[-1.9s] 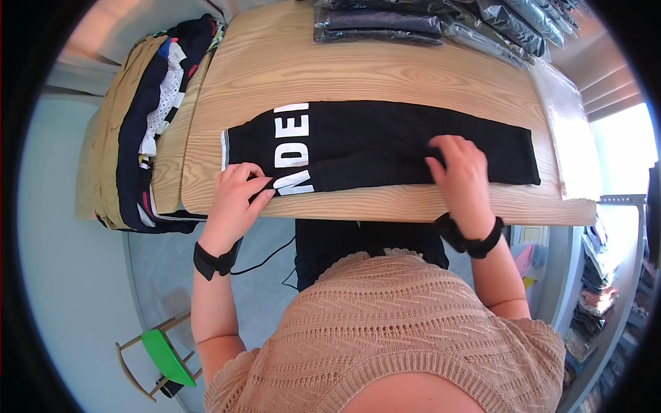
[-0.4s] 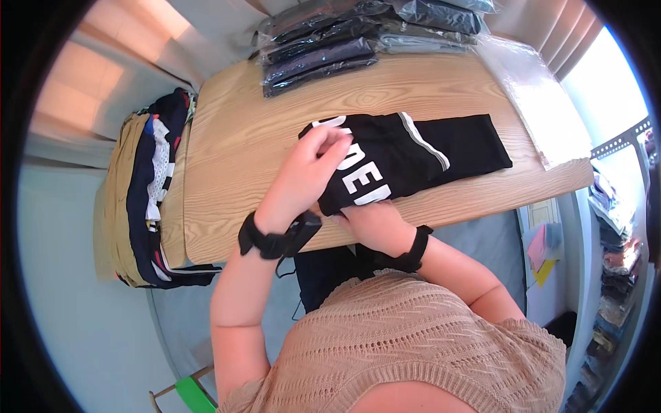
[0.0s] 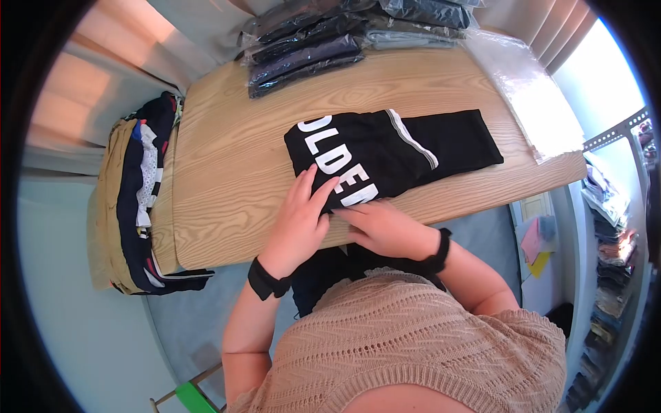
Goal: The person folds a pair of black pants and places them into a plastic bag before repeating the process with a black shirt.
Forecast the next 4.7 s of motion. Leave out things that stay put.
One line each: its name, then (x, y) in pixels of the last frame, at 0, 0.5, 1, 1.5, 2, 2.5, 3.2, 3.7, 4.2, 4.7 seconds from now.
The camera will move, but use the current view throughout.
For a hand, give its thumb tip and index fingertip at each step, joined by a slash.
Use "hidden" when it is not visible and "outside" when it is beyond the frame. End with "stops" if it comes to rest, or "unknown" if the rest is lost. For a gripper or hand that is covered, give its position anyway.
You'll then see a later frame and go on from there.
black pants with white lettering: (377, 157) (374, 158) (360, 152) (364, 162) (362, 156) (339, 165) (331, 162) (316, 166) (277, 174) (277, 178)
left hand: (322, 216)/(336, 181) (327, 218)/(341, 184) (381, 239)/(380, 197) (372, 232)/(360, 196) (367, 192)/(335, 145) (243, 173)/(253, 161) (298, 217)/(300, 189) (311, 219)/(312, 190) (310, 221)/(307, 193) (295, 220)/(294, 204)
right hand: (352, 230)/(349, 220) (409, 152)/(420, 145) (391, 112)/(381, 112) (394, 140)/(386, 139) (373, 139)/(365, 130) (474, 151)/(496, 134) (486, 141)/(488, 143) (424, 129)/(423, 136) (317, 187)/(299, 162) (315, 203)/(294, 174)

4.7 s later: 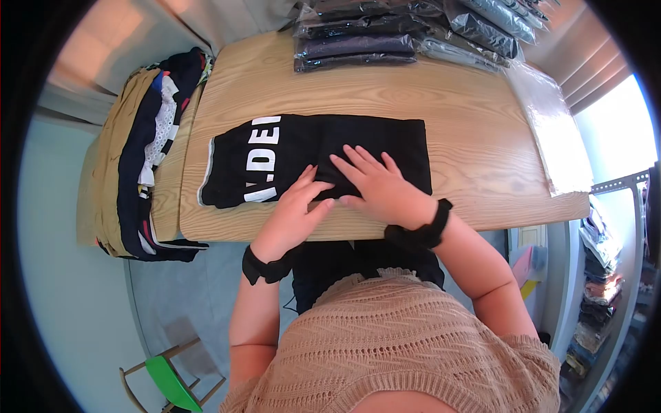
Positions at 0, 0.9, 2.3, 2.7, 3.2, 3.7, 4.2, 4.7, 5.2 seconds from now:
black pants with white lettering: (318, 157) (311, 156) (375, 143) (375, 143) (375, 143) (375, 143) (375, 143) (375, 143) (386, 147)
clear plastic bag: (550, 126) (550, 126) (550, 126) (550, 126) (555, 122) (559, 115) (465, 128) (320, 143) (273, 172)
left hand: (330, 205)/(330, 187) (196, 174)/(205, 170) (353, 214)/(367, 175) (357, 204)/(368, 162) (355, 202)/(369, 163) (356, 204)/(369, 163) (424, 179)/(427, 144) (246, 198)/(246, 169) (220, 219)/(214, 195)
right hand: (353, 191)/(338, 157) (357, 206)/(343, 174) (478, 135)/(483, 124) (545, 153)/(551, 153) (544, 152)/(554, 146) (567, 145)/(561, 153) (449, 215)/(450, 217) (456, 142)/(451, 143) (426, 150)/(421, 144)

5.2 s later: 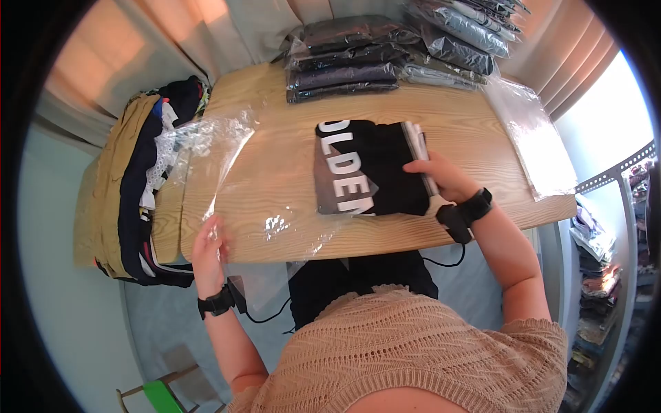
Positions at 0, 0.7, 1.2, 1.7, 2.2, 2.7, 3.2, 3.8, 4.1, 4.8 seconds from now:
black pants with white lettering: (372, 168) (403, 220) (409, 236) (387, 209) (433, 196) (407, 209) (351, 236) (322, 208) (301, 197) (290, 192)
clear plastic bag: (268, 196) (277, 178) (277, 178) (277, 178) (277, 178) (272, 184) (263, 188) (259, 187) (247, 186) (242, 195)
left hand: (220, 239)/(214, 216) (329, 239)/(308, 169) (376, 252)/(380, 209) (360, 179)/(354, 155) (323, 231)/(311, 200) (293, 226)/(287, 193) (271, 234)/(279, 205) (269, 260)/(278, 226) (269, 258)/(278, 225) (260, 253)/(261, 218)
right hand: (408, 167)/(404, 163) (453, 225)/(428, 179) (474, 167)/(428, 185) (433, 191)/(401, 188) (469, 179)/(441, 181) (444, 183)/(418, 189) (383, 200)/(361, 217) (336, 173)/(325, 194) (317, 174)/(306, 186) (309, 174)/(301, 184)

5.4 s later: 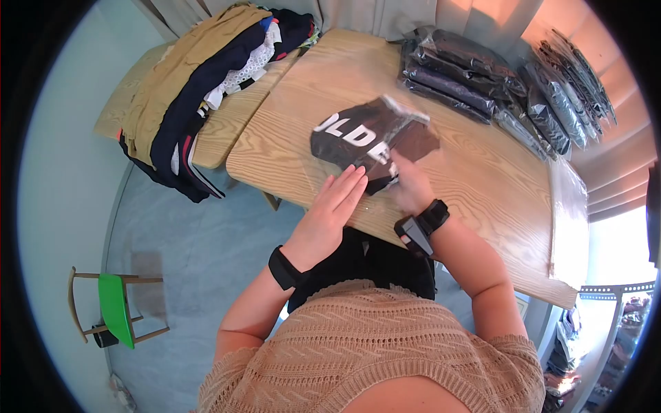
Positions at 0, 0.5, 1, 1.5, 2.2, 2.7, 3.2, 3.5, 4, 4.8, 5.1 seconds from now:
black pants with white lettering: (374, 141) (352, 147) (328, 100) (325, 97) (330, 92) (323, 95) (331, 98) (334, 118) (336, 117) (407, 172) (455, 121)
clear plastic bag: (351, 142) (346, 144) (327, 136) (328, 132) (329, 133) (335, 142) (341, 146) (342, 169) (342, 162) (419, 121) (458, 103)
left hand: (336, 210)/(366, 179) (366, 247)/(375, 217) (358, 252)/(365, 221) (356, 253)/(367, 218) (356, 253)/(367, 219) (306, 264)/(310, 257) (279, 142)/(273, 160) (259, 171)/(259, 180) (274, 178)/(284, 162) (302, 29)/(319, 58) (360, 59)/(377, 81)
right hand: (393, 148)/(384, 145) (376, 151)/(361, 148) (340, 109)/(332, 103) (326, 128)/(325, 124) (317, 134)/(303, 113) (356, 262)/(331, 248) (396, 118)/(403, 133) (414, 151)/(415, 156) (409, 163)/(394, 131) (522, 103)/(506, 111) (544, 140)/(526, 143)

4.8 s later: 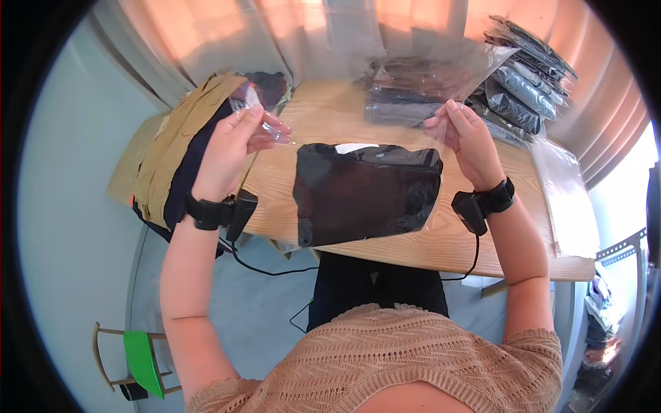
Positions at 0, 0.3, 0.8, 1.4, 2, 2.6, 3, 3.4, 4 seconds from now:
black pants with white lettering: (367, 194) (403, 140) (405, 209) (400, 207) stops
clear plastic bag: (367, 150) (402, 124) (402, 200) (402, 200) (396, 203) stops
left hand: (257, 105)/(276, 123) (307, 115)/(327, 128) (332, 208)/(343, 227) (337, 205)/(341, 225) (393, 222)/(405, 196) (391, 228)/(399, 202) (389, 228)/(398, 203) (385, 220)/(397, 195) unknown
right hand: (452, 102)/(441, 115) (489, 126)/(474, 136) (471, 224)/(459, 239) (420, 233)/(421, 210) (409, 218)/(414, 196) (411, 217)/(412, 196) (411, 218)/(412, 197) (419, 219)/(419, 193) (415, 230)/(415, 209)

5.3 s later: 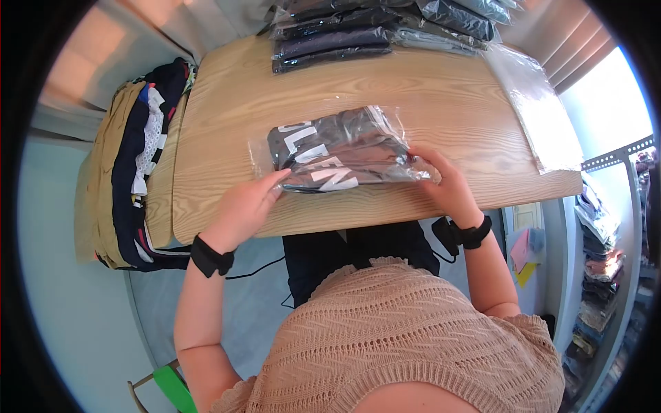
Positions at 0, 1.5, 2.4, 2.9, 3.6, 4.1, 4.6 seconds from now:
black pants with white lettering: (341, 152) (337, 160) (343, 156) (461, 190) (487, 149) hidden outside
clear plastic bag: (338, 150) (333, 161) (338, 156) (454, 190) (478, 153) hidden outside
left hand: (275, 192)/(285, 173) (250, 134)/(253, 143) (279, 148)/(277, 145) (400, 166)/(393, 156) (279, 188)/(279, 178) stops
right hand: (420, 181)/(414, 150) (392, 103)/(389, 105) (425, 181)/(423, 187) (500, 220)/(482, 219) (525, 153)/(516, 147) unknown

